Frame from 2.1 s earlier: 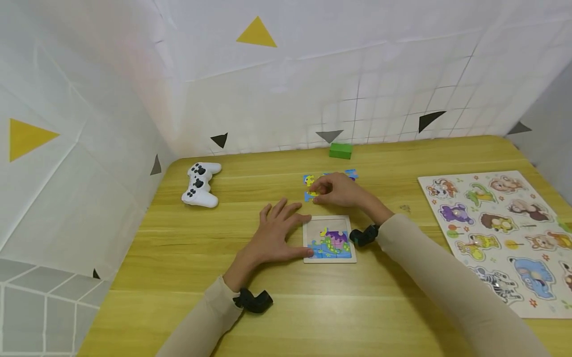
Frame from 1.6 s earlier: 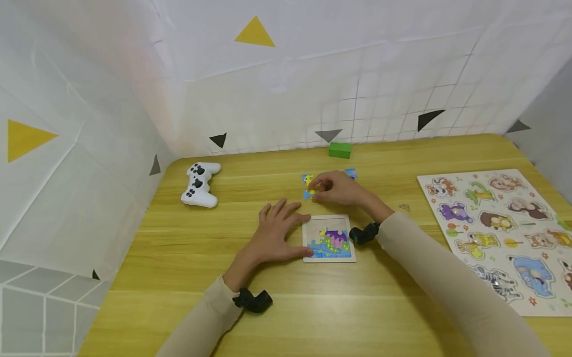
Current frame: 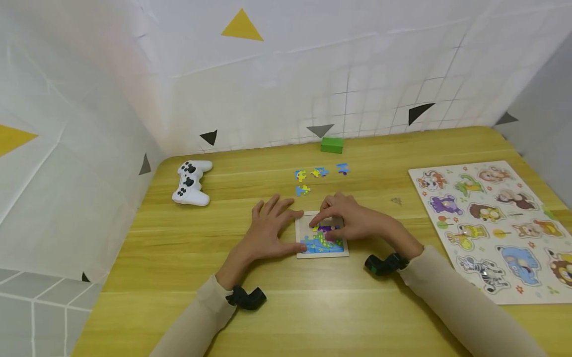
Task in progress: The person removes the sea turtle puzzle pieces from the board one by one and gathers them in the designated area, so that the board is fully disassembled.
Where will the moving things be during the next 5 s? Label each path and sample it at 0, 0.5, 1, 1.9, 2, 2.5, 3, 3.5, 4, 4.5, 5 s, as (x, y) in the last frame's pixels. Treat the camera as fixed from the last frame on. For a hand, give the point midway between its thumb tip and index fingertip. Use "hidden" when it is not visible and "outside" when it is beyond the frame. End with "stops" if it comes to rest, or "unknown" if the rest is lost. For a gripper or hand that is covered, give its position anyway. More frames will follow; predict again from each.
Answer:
green, yellow and purple puzzle piece: (319, 233) (320, 233) (320, 233) (320, 232) (320, 232) (321, 232) (321, 232) (321, 230) (322, 220) (328, 204) (327, 196)
right hand: (324, 233) (324, 234) (325, 234) (323, 235) (323, 235) (323, 235) (323, 236) (322, 231) (326, 219) (334, 203) (331, 195)

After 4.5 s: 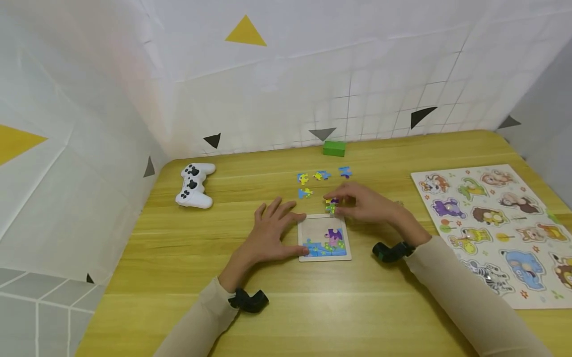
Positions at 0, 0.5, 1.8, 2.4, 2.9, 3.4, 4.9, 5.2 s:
green, yellow and purple puzzle piece: (331, 206) (329, 199) (324, 192) stops
right hand: (336, 206) (334, 198) (328, 191) (329, 190) (334, 200) (338, 225) (338, 238) (338, 239)

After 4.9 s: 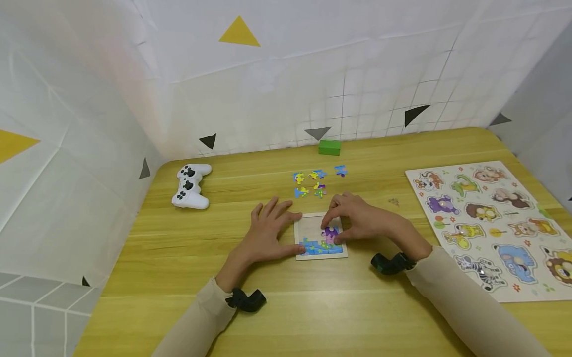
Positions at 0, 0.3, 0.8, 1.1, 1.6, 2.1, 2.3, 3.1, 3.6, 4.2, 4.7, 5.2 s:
purple puzzle piece: (331, 233) (331, 233) (331, 232) (331, 232) (330, 229) (329, 222) (331, 217) (343, 193) (343, 189) (342, 186) stops
right hand: (334, 237) (334, 237) (334, 236) (334, 236) (333, 232) (333, 225) (335, 220) (348, 196) (347, 191) (345, 188) stops

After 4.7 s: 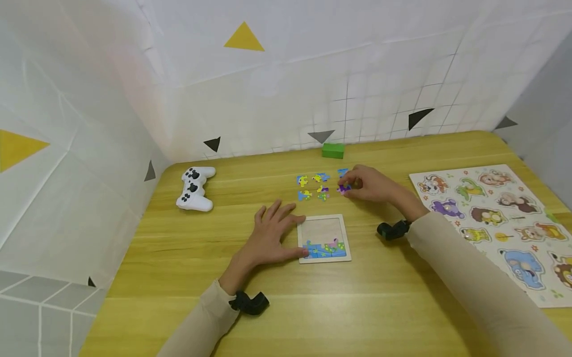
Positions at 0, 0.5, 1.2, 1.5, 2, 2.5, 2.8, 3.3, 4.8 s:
right hand: (348, 191) (348, 189) (338, 204) (327, 226) (317, 248) (317, 255) stops

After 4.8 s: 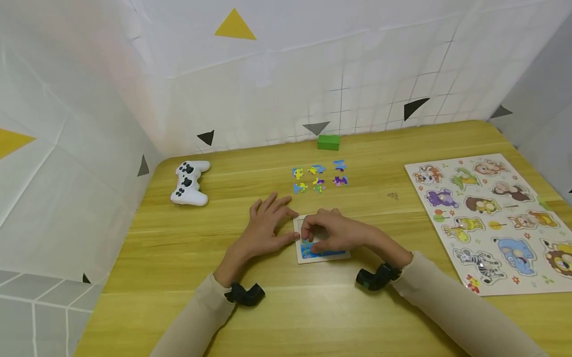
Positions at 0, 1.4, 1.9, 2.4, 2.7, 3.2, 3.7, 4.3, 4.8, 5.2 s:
blue corner puzzle piece: (308, 250) (313, 211) (308, 207) (307, 208) (306, 208) stops
right hand: (314, 247) (317, 207) (311, 201) (309, 209) (308, 209) (305, 209) (305, 209) (307, 206) (317, 222) (320, 243)

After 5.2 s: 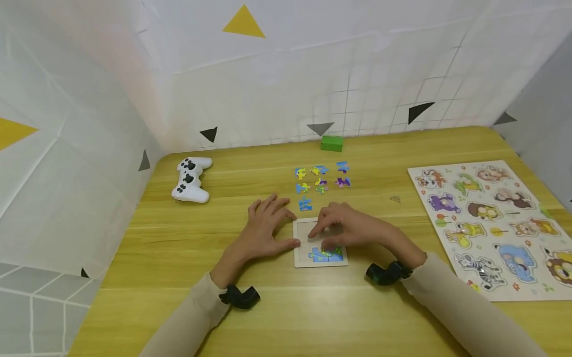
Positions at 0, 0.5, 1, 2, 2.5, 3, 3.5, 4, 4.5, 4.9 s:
blue and green puzzle piece: (319, 255) (319, 255) (319, 254) (319, 255) (317, 255) (314, 253) (316, 241) (321, 223) (325, 207) (323, 204)
right hand: (322, 243) (325, 254) (326, 257) (327, 257) (324, 256) (321, 249) (322, 237) (329, 219) (333, 205) (333, 203)

